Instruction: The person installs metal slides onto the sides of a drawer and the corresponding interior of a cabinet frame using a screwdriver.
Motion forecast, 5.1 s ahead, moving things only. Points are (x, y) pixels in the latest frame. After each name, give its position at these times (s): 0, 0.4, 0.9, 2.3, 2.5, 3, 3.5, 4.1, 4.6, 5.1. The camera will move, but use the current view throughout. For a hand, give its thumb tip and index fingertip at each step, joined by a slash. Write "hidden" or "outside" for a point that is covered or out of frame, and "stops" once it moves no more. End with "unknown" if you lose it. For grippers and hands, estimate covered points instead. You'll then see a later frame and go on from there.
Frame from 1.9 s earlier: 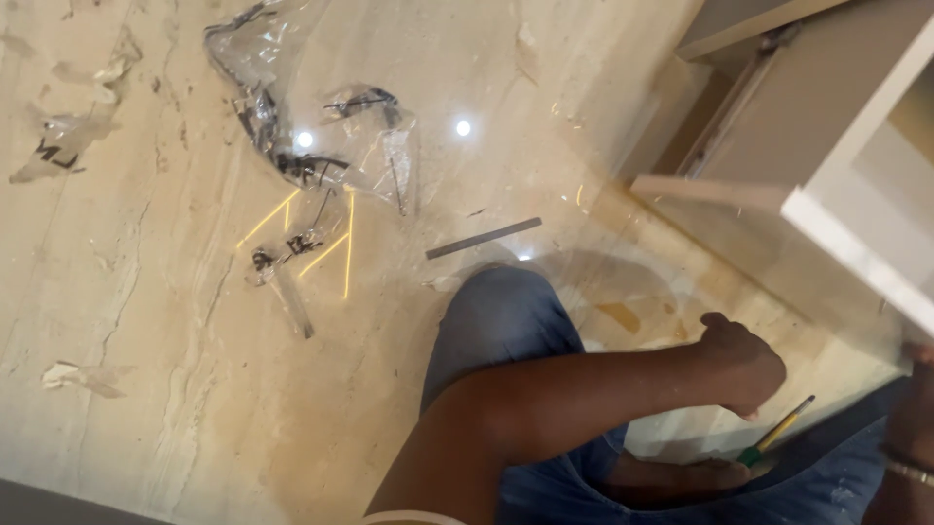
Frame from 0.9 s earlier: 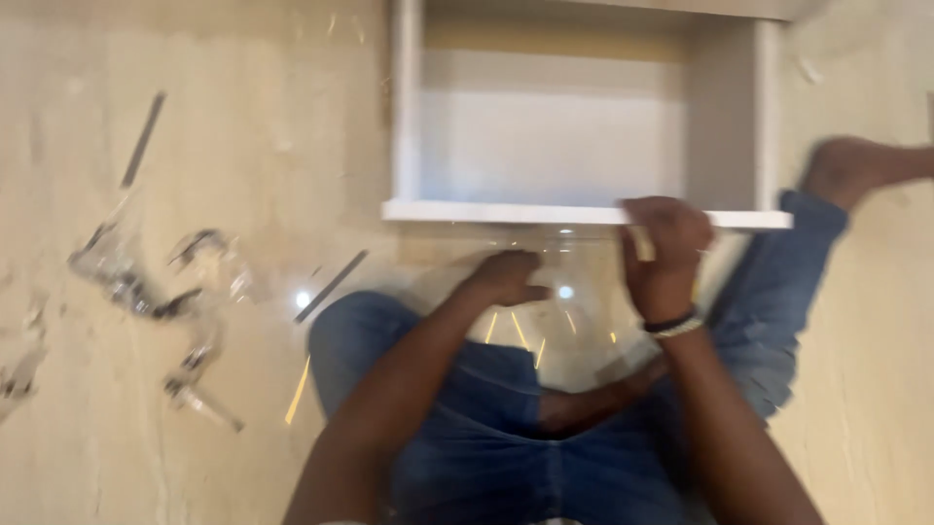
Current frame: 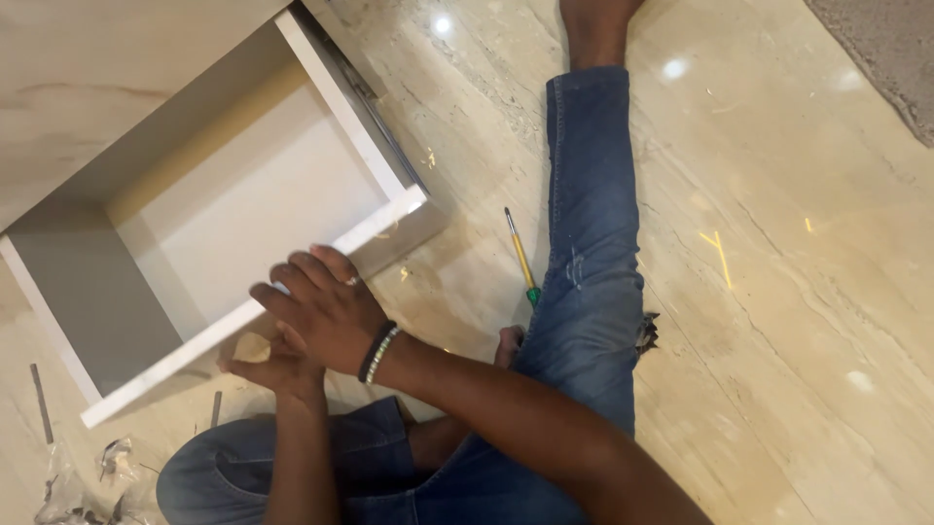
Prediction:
white drawer with metal slides: (226, 219) (247, 242) (230, 229) (199, 151) stops
left hand: (214, 366)/(266, 297) (238, 385)/(282, 331) (210, 367)/(266, 307) (270, 308)/(300, 299) (277, 307)/(301, 300) (292, 312)/(302, 304) (309, 326)/(310, 323) (174, 276)/(158, 272) (165, 262)/(148, 258) (148, 266)/(143, 258)
right hand: (283, 321)/(259, 288) (305, 365)/(294, 328) (306, 364)/(292, 347) (284, 228)/(288, 169) (271, 150)/(319, 66) (349, 228)/(350, 200) (516, 237)/(521, 215) (297, 78)/outside (325, 75)/(356, 3) (328, 72)/outside

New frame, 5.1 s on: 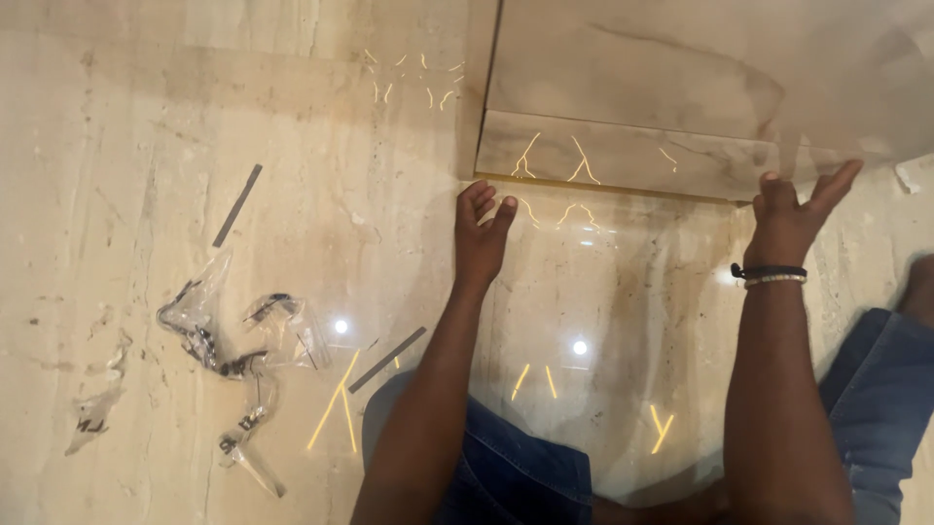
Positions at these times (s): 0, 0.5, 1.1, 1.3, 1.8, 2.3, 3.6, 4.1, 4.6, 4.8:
white drawer with metal slides: (625, 160) (625, 160) (642, 170) (627, 157) (623, 157) (633, 161) stops
large marble-patterned drawer: (686, 58) (686, 58) (686, 58) (686, 58) (686, 58) (686, 58) (686, 58) (764, 80) (765, 56) (708, 78)
left hand: (513, 201)/(485, 183) (496, 207)/(481, 191) (493, 206)/(492, 201) (496, 207)/(493, 204) (499, 208)/(497, 205) (500, 207)/(498, 205) (504, 204)/(508, 211) (516, 218)/(510, 218) (517, 216)/(477, 188) (520, 219)/(487, 192)
right hand: (767, 188)/(857, 163) (741, 178)/(775, 170) (688, 188)/(621, 194) (680, 173)/(618, 179) (683, 167)/(616, 177) (695, 183)/(622, 189) (654, 254)/(667, 236) (687, 112)/outside (683, 80)/outside (672, 88)/outside

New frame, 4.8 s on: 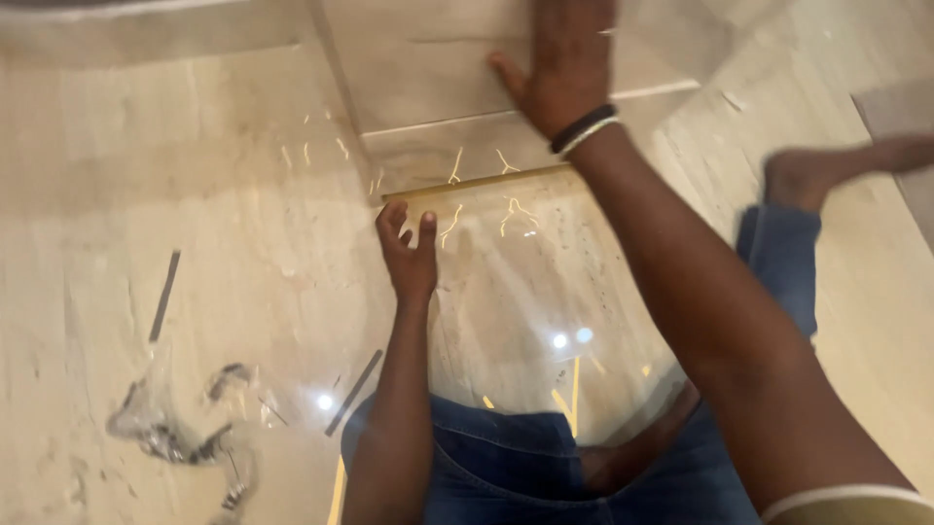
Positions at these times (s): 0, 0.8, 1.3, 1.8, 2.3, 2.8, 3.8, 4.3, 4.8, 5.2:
white drawer with metal slides: (504, 146) (504, 146) (504, 146) (503, 129) (496, 164) (505, 129) (513, 126) (513, 126) (513, 126) (492, 129)
large marble-patterned drawer: (525, 51) (525, 51) (521, 19) (535, 28) (526, 39) stops
left hand: (431, 213)/(400, 200) (508, 125)/(494, 58) (518, 55)/outside (553, 41)/outside (580, 24)/outside (589, 29)/outside (569, 65)/outside (479, 213)/(447, 187) (434, 201)/(433, 204) (417, 192)/(424, 196)
right hand: (504, 72)/outside (589, 185)/(614, 134) (551, 30)/outside (570, 136)/(544, 146) (552, 164)/(536, 171) (547, 122)/(555, 139) (528, 30)/outside (544, 48)/outside (546, 152)/(508, 173) (548, 137)/(516, 165)

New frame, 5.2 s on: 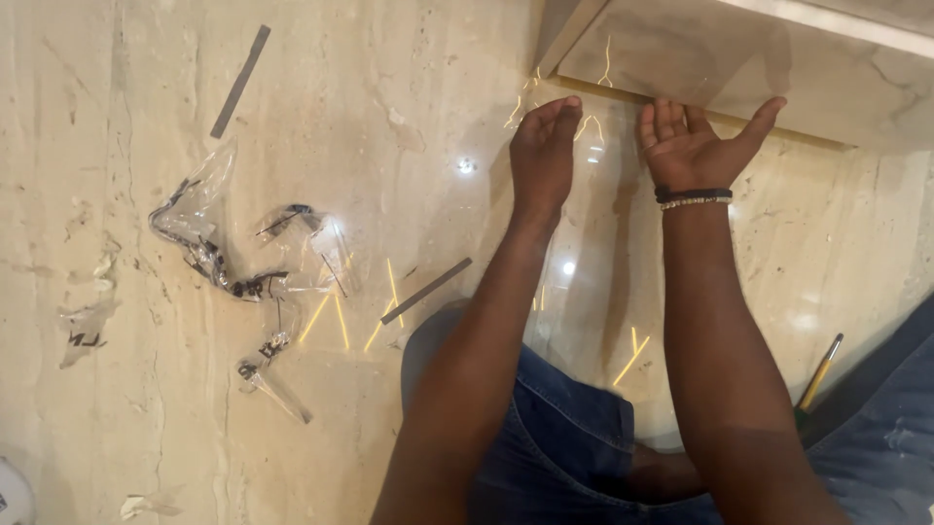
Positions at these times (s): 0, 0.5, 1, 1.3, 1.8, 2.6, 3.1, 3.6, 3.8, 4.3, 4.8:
white drawer with metal slides: (744, 66) (752, 60) (766, 83) (783, 116) (876, 167) (862, 234) (867, 241) (831, 231) (823, 225) (825, 213) (810, 217)
left hand: (575, 103)/(569, 104) (570, 100)/(567, 104) (542, 92)/(546, 86) (518, 88)/(553, 85) (609, 108)/(604, 143) (531, 201)/(532, 189) (555, 201)/(557, 180) (578, 167)/(580, 152) (588, 170)/(589, 154) (586, 157)/(587, 140) (558, 144)/(560, 133)
right hand: (783, 103)/(683, 102) (790, 85)/(691, 96) (789, 150)/(697, 135) (780, 235)/(701, 208) outside outside/(920, 312) (915, 296)/(887, 283) (915, 263)/(896, 244) (908, 255)/(889, 238) (910, 249)/(888, 232) (905, 250)/(883, 232)

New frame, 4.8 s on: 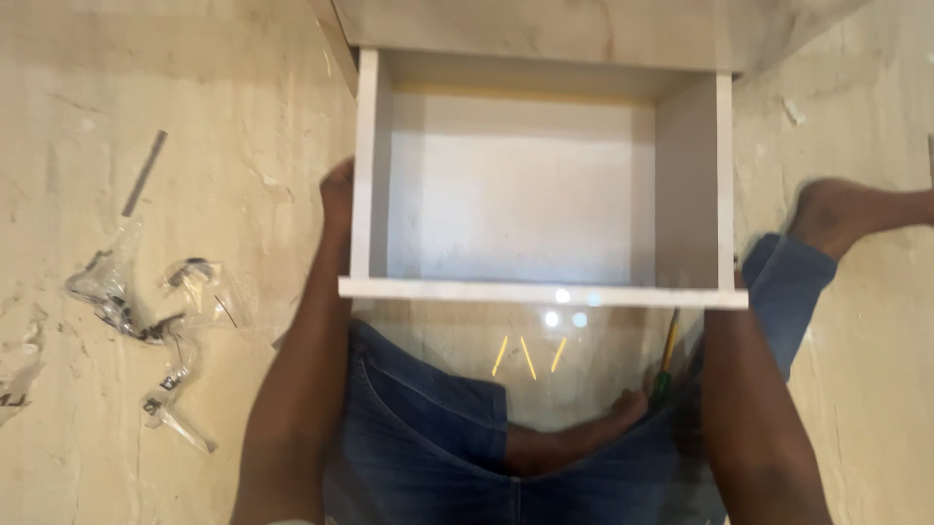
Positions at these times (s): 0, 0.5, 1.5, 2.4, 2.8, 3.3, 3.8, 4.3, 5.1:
white drawer with metal slides: (537, 187) (546, 189) (533, 195) (532, 209) (539, 219) (551, 232) (541, 266) (578, 268) (573, 274)
left hand: (372, 171)/(377, 162) (370, 166)/(377, 160) (373, 171)/(378, 160) (364, 174)/(376, 173) (362, 192)/(382, 199) (395, 212)/(407, 213) (376, 253)/(385, 254) (415, 219)/(429, 224) (345, 206)/(363, 213)
right hand: (707, 218)/(692, 207) (710, 228)/(695, 217) (706, 215)/(691, 204) (706, 194)/(689, 184) (705, 210)/(689, 199) (704, 231)/(687, 219) (738, 293)/(720, 277) (751, 293)/(733, 277) (745, 278)/(724, 254)

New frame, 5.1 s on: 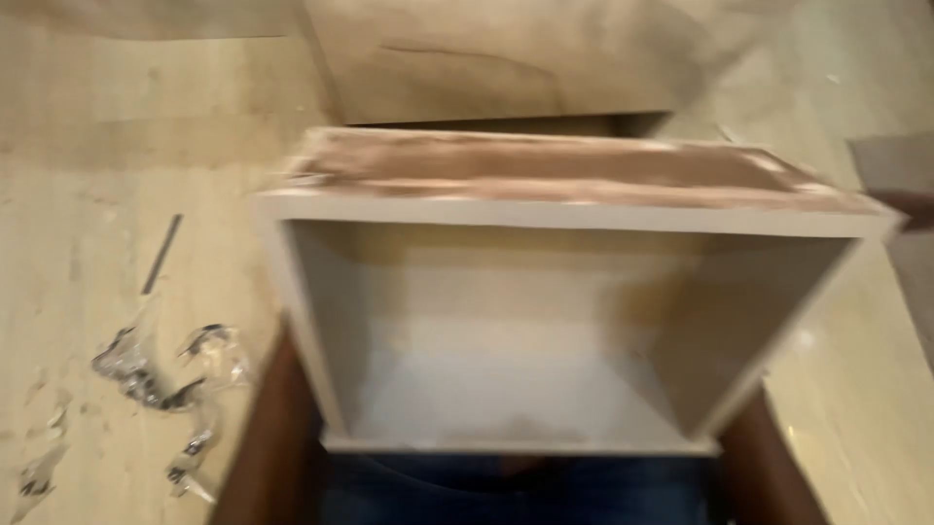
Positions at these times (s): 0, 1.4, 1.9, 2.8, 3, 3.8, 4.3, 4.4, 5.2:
white drawer with metal slides: (547, 306) (631, 388) (621, 391) (493, 341) (531, 305) (507, 305) (535, 296) (586, 271) (536, 312)
left hand: (346, 277)/(362, 281) (451, 257)/(471, 267) (472, 262)/(458, 263) (220, 356)/(272, 317) (271, 259)/(309, 245) (319, 257)/(336, 257) (455, 446)/(451, 433) (578, 473)/(569, 447) (680, 471)/(646, 401)
right hand: (698, 288)/(679, 270) (807, 452)/(798, 427) (823, 477)/(807, 458) (738, 229)/(677, 181) (726, 303)/(732, 242) (751, 397)/(748, 370) (830, 429)/(828, 393) (827, 455)/(842, 394) (745, 443)/(732, 382)

